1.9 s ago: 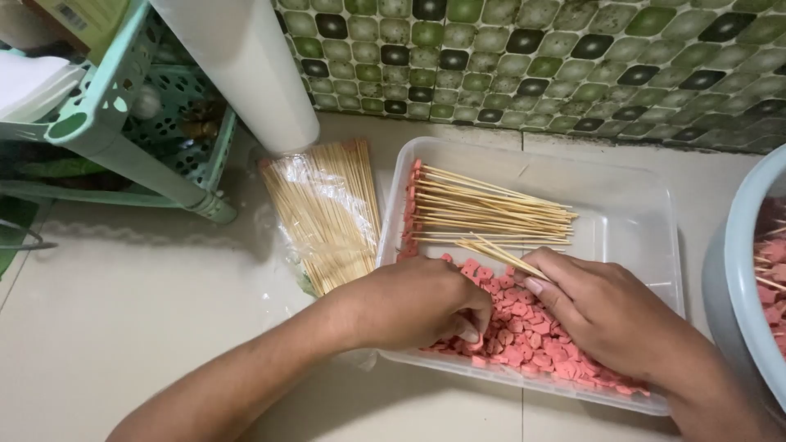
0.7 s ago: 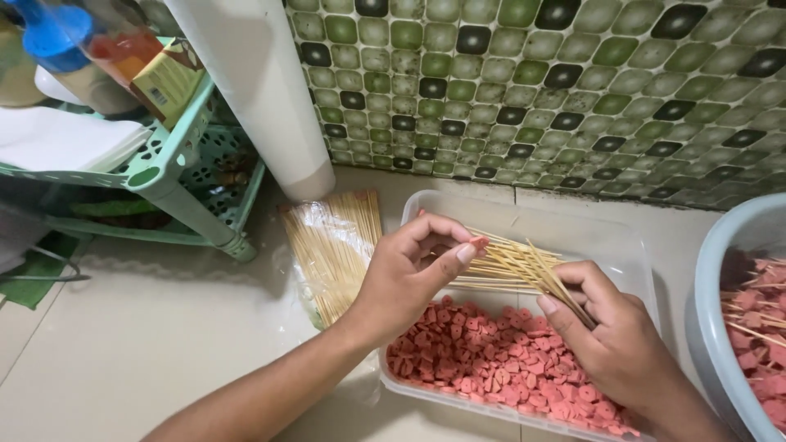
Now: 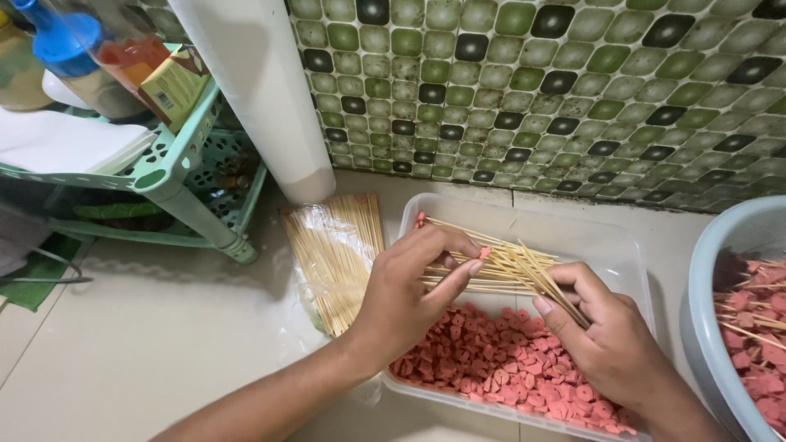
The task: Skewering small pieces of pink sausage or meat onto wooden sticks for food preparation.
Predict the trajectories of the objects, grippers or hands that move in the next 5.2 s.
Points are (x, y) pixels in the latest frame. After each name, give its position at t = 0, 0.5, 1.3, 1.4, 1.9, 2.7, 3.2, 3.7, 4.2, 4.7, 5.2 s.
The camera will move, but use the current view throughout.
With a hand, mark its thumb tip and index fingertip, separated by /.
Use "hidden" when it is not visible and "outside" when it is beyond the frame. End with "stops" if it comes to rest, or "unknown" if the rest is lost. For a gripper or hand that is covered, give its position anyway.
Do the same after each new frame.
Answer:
small bunch of wooden skewers: (550, 285) (552, 288) (550, 287) (550, 284) (540, 274) hidden hidden hidden (493, 250) (514, 280) (501, 296)
pink sausage slice: (485, 253) (486, 259) (486, 262) (485, 262) (475, 267) hidden hidden hidden hidden hidden hidden
wooden skewer: (518, 273) (517, 275) (516, 278) (515, 277) (510, 283) (455, 272) hidden hidden hidden hidden hidden
left hand: (478, 268)/(476, 253) (470, 256)/(475, 242) (477, 264)/(482, 256) (476, 264)/(481, 251) (548, 427)/(515, 398) (538, 414)/(517, 395) (541, 414)/(512, 395) (538, 416)/(512, 394) (534, 403)/(514, 383) (483, 322)/(475, 328) (442, 344)/(456, 356)
right hand: (539, 304)/(534, 288) (538, 307)/(535, 291) (542, 305)/(536, 290) (544, 300)/(535, 290) (541, 299)/(531, 290) (478, 277)/(475, 284) (473, 282)/(471, 284) (476, 279)/(476, 281) (504, 269)/(487, 256) (537, 308)/(515, 284) (522, 323)/(522, 334)

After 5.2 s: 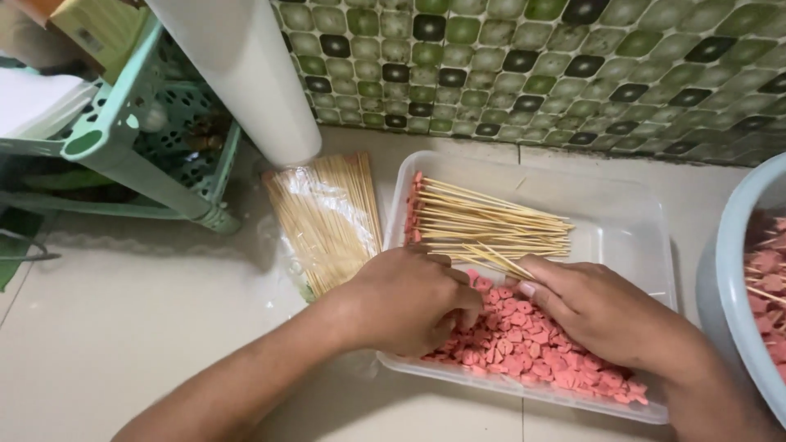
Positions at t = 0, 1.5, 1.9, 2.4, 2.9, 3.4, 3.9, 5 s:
small bunch of wooden skewers: (506, 263) (557, 240) (556, 241) (555, 240) (560, 245) (560, 246) (559, 249) (497, 240)
pink sausage slice: hidden (488, 225) (481, 213) (477, 206) (481, 208) (484, 215) (483, 220) (420, 245)
wooden skewer: hidden hidden (525, 228) (521, 223) (523, 226) (523, 230) (520, 237) (466, 251)
left hand: (443, 318)/(459, 329) (479, 225)/(487, 222) (470, 218)/(474, 212) (471, 215)/(468, 212) (480, 228)/(477, 192) (471, 212)/(481, 200) (476, 219)/(479, 219) (544, 427)/(514, 376)
right hand: (529, 291)/(529, 302) (550, 261)/(545, 242) (552, 258)/(552, 246) (548, 258)/(545, 249) (548, 259)/(544, 253) (548, 259)/(542, 251) (546, 260)/(543, 256) (512, 257)/(502, 255)

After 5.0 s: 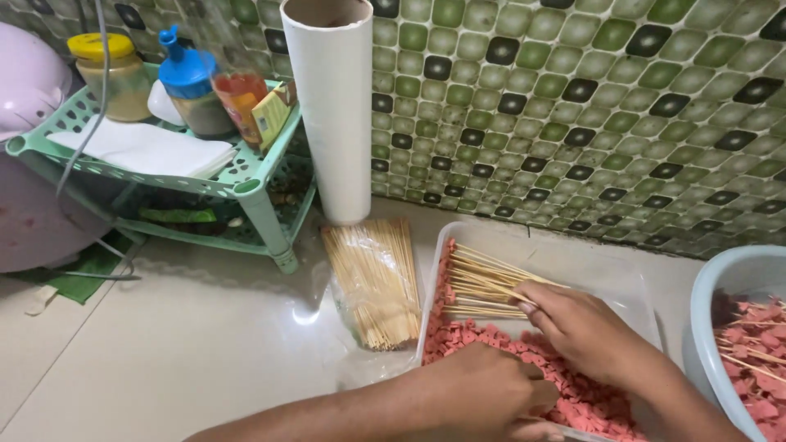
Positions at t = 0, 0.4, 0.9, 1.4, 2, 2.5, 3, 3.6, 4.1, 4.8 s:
small bunch of wooden skewers: (513, 295) (496, 289) (491, 295) hidden hidden (541, 289) (514, 320) (521, 312) stops
left hand: (563, 436)/(532, 406) (556, 427)/(523, 407) (556, 429)/(522, 406) (554, 429)/(521, 407) (553, 428)/(518, 411) (545, 387)/(525, 390) (457, 345)/(496, 356) (460, 353)/(472, 355) (454, 352)/(468, 358) (457, 349)/(482, 372)
right hand: (527, 309)/(517, 308) (504, 301)/(502, 311) (497, 306)/(492, 308) (504, 306)/(494, 301) (510, 302)/(492, 298) (544, 304)/(520, 290) (538, 346)/(529, 348) (544, 336)/(524, 331) stops

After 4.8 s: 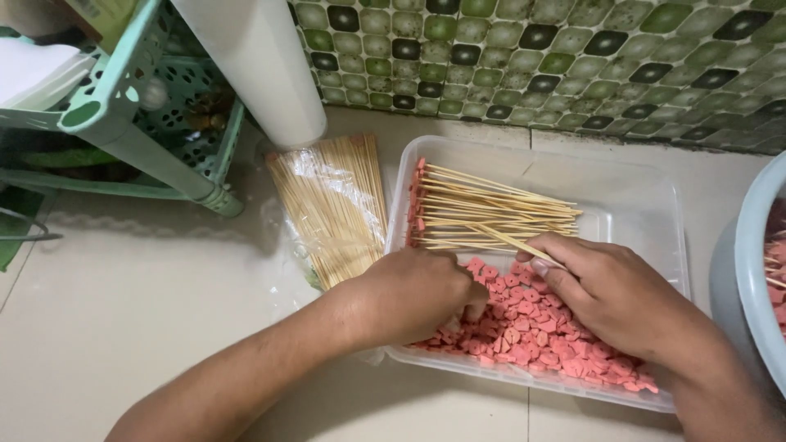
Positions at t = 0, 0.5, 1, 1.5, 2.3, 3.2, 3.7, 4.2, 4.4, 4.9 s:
small bunch of wooden skewers: (521, 246) (556, 211) (570, 225) (572, 229) (574, 237) (568, 218) (548, 203) (495, 196) hidden hidden
pink sausage slice: hidden (525, 281) (483, 190) (487, 185) (495, 200) (487, 201) (480, 194) (422, 200) hidden hidden
wooden skewer: hidden hidden (532, 212) (533, 209) (534, 221) (527, 222) (518, 214) (465, 208) hidden hidden
left hand: (437, 296)/(467, 319) (510, 278)/(525, 278) (476, 190)/(487, 179) (478, 195)/(489, 176) (484, 199)/(493, 184) (482, 196)/(489, 181) (557, 389)/(554, 361) (543, 387)/(534, 356) stops
right hand: (543, 271)/(518, 263) (566, 239)/(537, 218) (562, 246)/(540, 209) (560, 245)/(551, 229) (559, 251)/(552, 235) (563, 242)/(548, 232) (559, 229)/(541, 226) (507, 216)/(492, 218) (493, 231)/(493, 242) (488, 235)/(476, 234)

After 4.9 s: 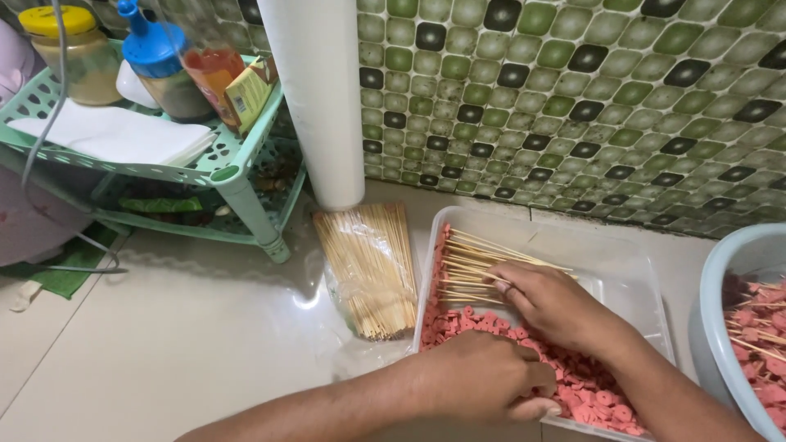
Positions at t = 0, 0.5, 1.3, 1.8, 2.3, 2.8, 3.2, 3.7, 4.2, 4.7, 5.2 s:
small bunch of wooden skewers: hidden hidden (542, 293) (524, 307) (523, 310) (527, 301) (527, 304) (534, 296) (554, 273) (573, 286) (576, 297)
pink sausage slice: hidden hidden hidden hidden hidden hidden hidden hidden (519, 264) (510, 251) (510, 255)
left hand: (555, 410)/(541, 392) (556, 409)/(537, 392) (516, 330)/(520, 328) (449, 323)/(498, 324) (464, 331)/(478, 328) (464, 334)/(476, 328) (465, 334)/(477, 327) (487, 332)/(474, 329) (514, 267)/(516, 260) (506, 255)/(505, 250) (508, 264)/(517, 249)
right hand: (501, 289)/(490, 289) (500, 284)/(504, 293) (557, 308)/(528, 291) (550, 332)/(528, 308) (550, 333)/(528, 313) (555, 324)/(528, 306) (552, 326)/(528, 309) (556, 319)/(535, 301) (571, 298)/(551, 270) (571, 307)/(567, 297) (568, 311)/(563, 300)

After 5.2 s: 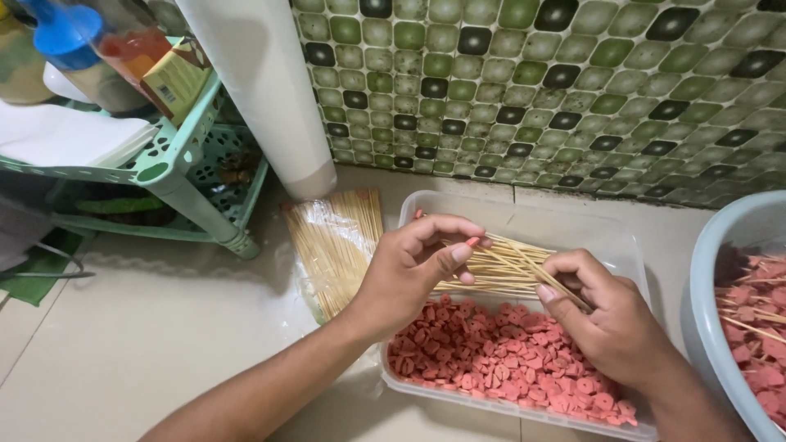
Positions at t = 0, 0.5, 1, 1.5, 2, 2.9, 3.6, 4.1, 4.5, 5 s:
small bunch of wooden skewers: (553, 281) (554, 284) (553, 284) (555, 284) (554, 286) (558, 287) (555, 264) (528, 262) hidden hidden
pink sausage slice: (473, 242) (480, 250) (484, 252) (485, 252) (484, 255) (485, 253) (496, 239) (456, 248) hidden hidden
wooden skewer: (516, 264) (515, 269) (516, 270) (518, 270) (517, 272) (516, 271) (525, 256) (490, 259) (453, 256) hidden
left hand: (469, 252)/(481, 235) (476, 262)/(484, 241) (480, 264)/(488, 240) (479, 258)/(485, 243) (475, 252)/(479, 250) (475, 252)/(479, 250) (472, 258)/(476, 259) (525, 392)/(516, 379) stops
right hand: (544, 296)/(539, 284) (542, 297)/(539, 286) (543, 297)/(539, 286) (543, 297)/(540, 285) (543, 298)/(539, 289) (545, 297)/(538, 287) (555, 287)/(547, 275) (522, 273)/(508, 262) (478, 261)/(488, 276) (466, 269)/(467, 277)

